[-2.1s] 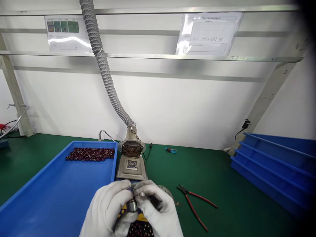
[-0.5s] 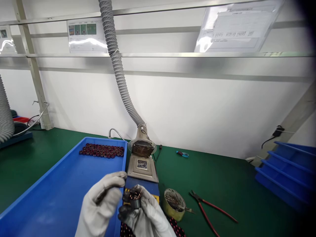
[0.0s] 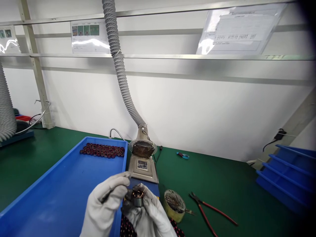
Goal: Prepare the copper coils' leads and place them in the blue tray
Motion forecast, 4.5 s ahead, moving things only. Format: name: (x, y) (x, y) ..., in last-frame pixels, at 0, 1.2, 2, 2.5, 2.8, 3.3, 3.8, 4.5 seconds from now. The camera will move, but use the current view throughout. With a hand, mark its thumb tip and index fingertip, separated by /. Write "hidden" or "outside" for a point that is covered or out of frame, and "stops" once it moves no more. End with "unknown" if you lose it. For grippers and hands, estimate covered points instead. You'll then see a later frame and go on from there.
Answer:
copper-wound ring coil: (137, 198) hidden (133, 204) (135, 204) (137, 203) (138, 199) (135, 201) (140, 203)
left hand: (125, 191)/(128, 181) (130, 198)/(134, 195) (122, 192)/(125, 194) (120, 199)/(121, 198) (127, 204)/(134, 203) (127, 202)/(134, 201) (132, 188)/(135, 187) (132, 190)/(130, 178)
right hand: (145, 200)/(137, 189) (137, 201)/(134, 188) (140, 199)/(133, 191) (138, 200)/(134, 191) (140, 199)/(136, 189) (140, 197)/(140, 186) (140, 208)/(140, 205) (142, 209)/(143, 207)

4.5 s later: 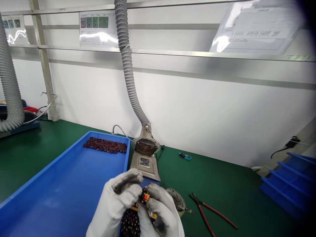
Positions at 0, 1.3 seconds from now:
copper-wound ring coil: (144, 198) (149, 153)
right hand: (145, 204)/(148, 202) (149, 155)/(149, 151)

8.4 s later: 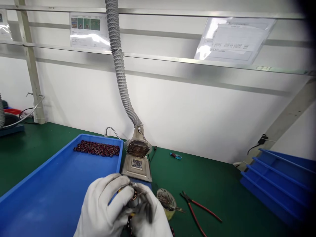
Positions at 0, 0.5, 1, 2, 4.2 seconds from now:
left hand: (129, 205)/(132, 191) (116, 193)/(121, 193) (133, 217)/(137, 198) (118, 198)/(122, 187) (122, 195)/(120, 187)
right hand: (132, 203)/(131, 186) (136, 198)/(132, 190) (140, 196)/(129, 190) (136, 194)/(132, 191) (134, 209)/(136, 205)

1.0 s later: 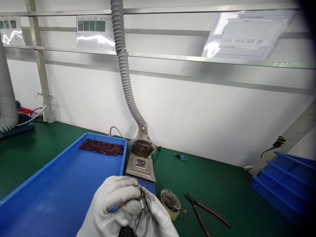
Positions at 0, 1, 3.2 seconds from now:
left hand: (137, 213)/(141, 196) (122, 194)/(127, 185) (127, 192)/(125, 184)
right hand: (144, 194)/(133, 188) (140, 192)/(136, 189) (138, 207)/(140, 202)

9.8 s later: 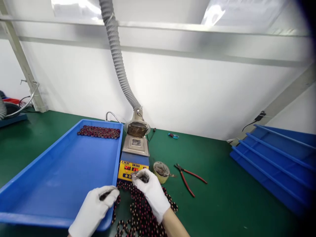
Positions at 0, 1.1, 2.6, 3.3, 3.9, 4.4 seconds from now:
copper-wound ring coil: (135, 178) (135, 170) (125, 164) (127, 166) (126, 171) (126, 165)
left hand: (119, 190)/(118, 191) (137, 171)/(136, 162) (119, 162)/(120, 156) (126, 168)/(130, 162) (112, 166)/(113, 166) (111, 162)/(110, 166)
right hand: (132, 178)/(135, 178) (136, 166)/(136, 168) (127, 166)/(123, 160) (132, 162)/(125, 159) (130, 159)/(129, 160) (128, 164)/(131, 162)

